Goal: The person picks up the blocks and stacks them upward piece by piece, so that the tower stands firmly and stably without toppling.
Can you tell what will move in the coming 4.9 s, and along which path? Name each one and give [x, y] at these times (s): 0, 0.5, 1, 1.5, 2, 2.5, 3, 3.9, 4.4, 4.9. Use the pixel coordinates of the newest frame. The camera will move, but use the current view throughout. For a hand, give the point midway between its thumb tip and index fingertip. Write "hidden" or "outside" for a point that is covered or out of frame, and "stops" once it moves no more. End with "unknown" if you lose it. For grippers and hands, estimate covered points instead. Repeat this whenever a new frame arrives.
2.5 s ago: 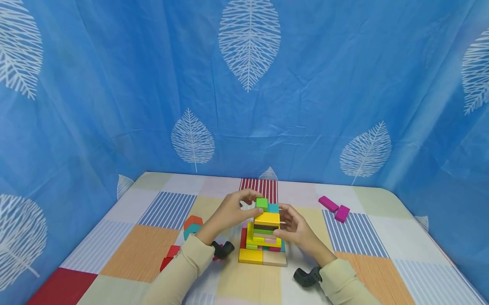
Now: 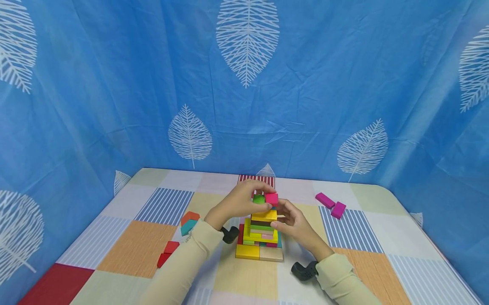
green square block: hidden hidden [196, 234] [196, 234] [199, 234] [221, 216] [246, 206] [258, 209] stops
left hand: [274, 202] [272, 201] [240, 205] [199, 234] [202, 237] [221, 221] [247, 210] [257, 211] [235, 227] [205, 248]

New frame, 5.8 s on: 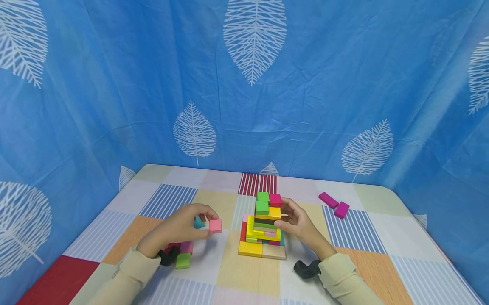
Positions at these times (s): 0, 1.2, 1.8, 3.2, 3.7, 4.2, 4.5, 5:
light pink square block: [215, 225] [278, 211] [278, 213] [274, 208] stops
left hand: [217, 230] [278, 212] [263, 202] stops

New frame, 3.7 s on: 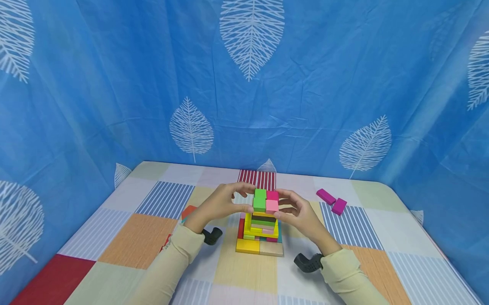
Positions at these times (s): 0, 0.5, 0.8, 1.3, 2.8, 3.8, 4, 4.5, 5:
light pink square block: [183, 245] [183, 245] [183, 245] [183, 245] [183, 245] [183, 245] [183, 245] [195, 236] [238, 189]
left hand: [257, 200] [259, 199] [260, 199] [259, 199] [257, 199] [187, 243] [185, 247] [196, 239] [240, 192]

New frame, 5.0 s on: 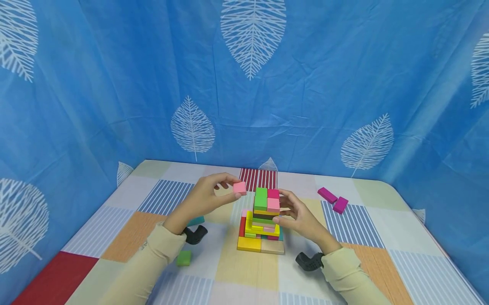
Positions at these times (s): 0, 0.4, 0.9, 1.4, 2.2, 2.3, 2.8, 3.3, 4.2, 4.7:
light pink square block: [239, 188] [260, 185] [263, 188] stops
lime green square block: [184, 258] [184, 258] [184, 258] [184, 258] [184, 258] [184, 258] [197, 251] [223, 203] [277, 187] [276, 190]
left hand: [242, 191] [262, 188] [265, 190] [240, 196] [187, 257] [184, 258] [196, 256] [226, 208] [280, 190] [279, 193]

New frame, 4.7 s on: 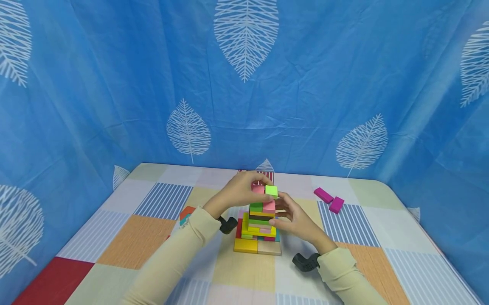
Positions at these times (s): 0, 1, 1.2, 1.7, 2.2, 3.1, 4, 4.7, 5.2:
red square block: [173, 243] [173, 243] [173, 243] [173, 243] [176, 244] [218, 208] [256, 202] stops
left hand: [274, 194] [231, 193] [211, 203] [171, 238] [175, 247] [219, 211] [254, 203] [248, 204] [209, 227]

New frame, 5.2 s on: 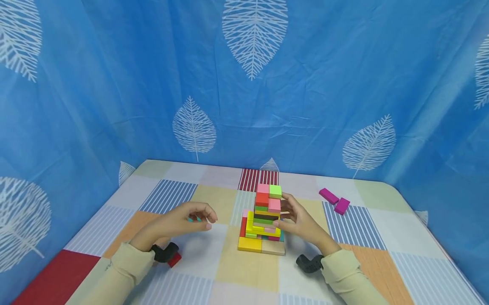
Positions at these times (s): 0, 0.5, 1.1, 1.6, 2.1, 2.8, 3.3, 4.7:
red square block: [174, 259] [174, 259] [174, 253] [206, 216] [241, 198] [275, 197] stops
left hand: [214, 225] [175, 250] [174, 255] [206, 221] [241, 202] [275, 201] [275, 203] [259, 193]

